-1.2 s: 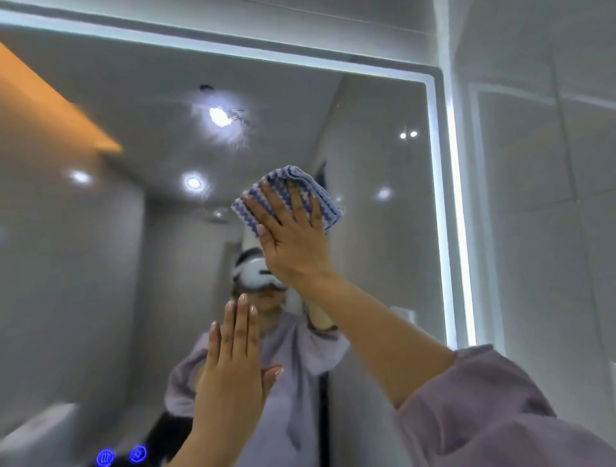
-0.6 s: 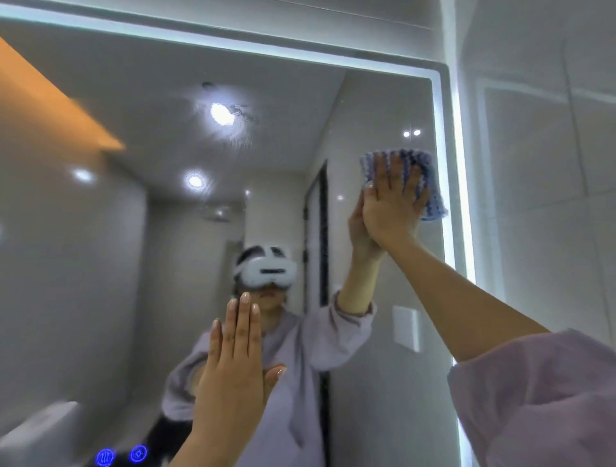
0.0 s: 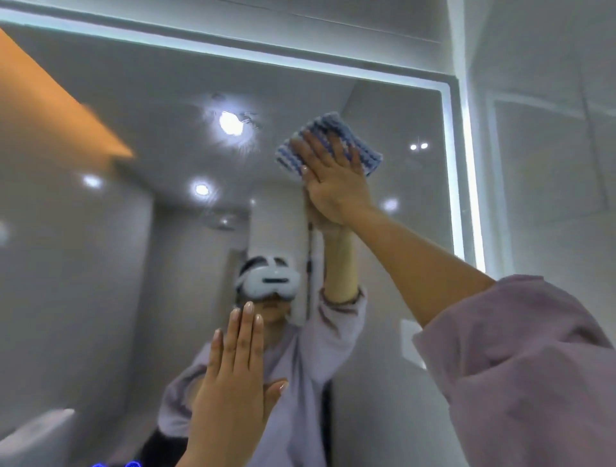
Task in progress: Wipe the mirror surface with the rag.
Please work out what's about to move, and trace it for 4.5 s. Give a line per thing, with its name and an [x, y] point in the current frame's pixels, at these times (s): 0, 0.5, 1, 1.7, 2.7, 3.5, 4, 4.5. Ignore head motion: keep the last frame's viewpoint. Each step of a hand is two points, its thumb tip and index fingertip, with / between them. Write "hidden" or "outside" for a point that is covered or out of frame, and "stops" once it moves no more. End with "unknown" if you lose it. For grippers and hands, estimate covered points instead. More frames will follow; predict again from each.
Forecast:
blue and white striped rag: [329, 149] [387, 158] [298, 159] [398, 130] [431, 165] [381, 231] [335, 439] outside
left hand: [285, 367]/[252, 317] [282, 377]/[253, 317] [247, 308]/[204, 270] [238, 285]/[208, 253] [237, 291]/[208, 250] [237, 294]/[209, 249] [239, 292]/[211, 246] [226, 290]/[205, 255]
right hand: [305, 165]/[298, 137] [357, 158]/[367, 130] [264, 179]/[257, 150] [371, 125]/[374, 102] [405, 161]/[411, 136] [359, 258]/[349, 224] outside/[285, 455] outside

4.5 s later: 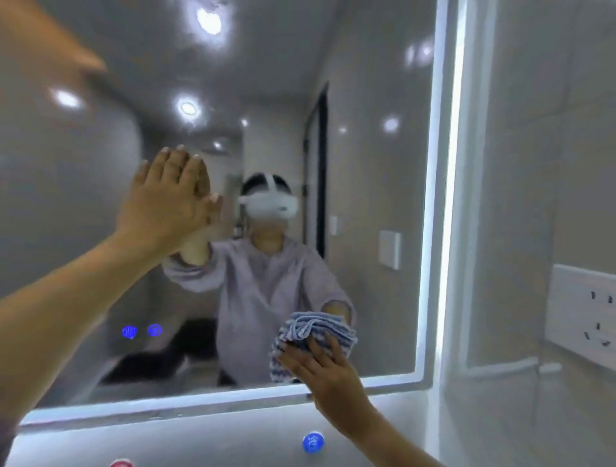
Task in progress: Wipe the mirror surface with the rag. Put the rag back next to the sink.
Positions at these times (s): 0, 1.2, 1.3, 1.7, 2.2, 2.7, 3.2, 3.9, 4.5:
blue and white striped rag: [313, 345] outside outside outside hidden hidden outside outside outside
right hand: [309, 376]/[276, 350] outside outside outside unknown

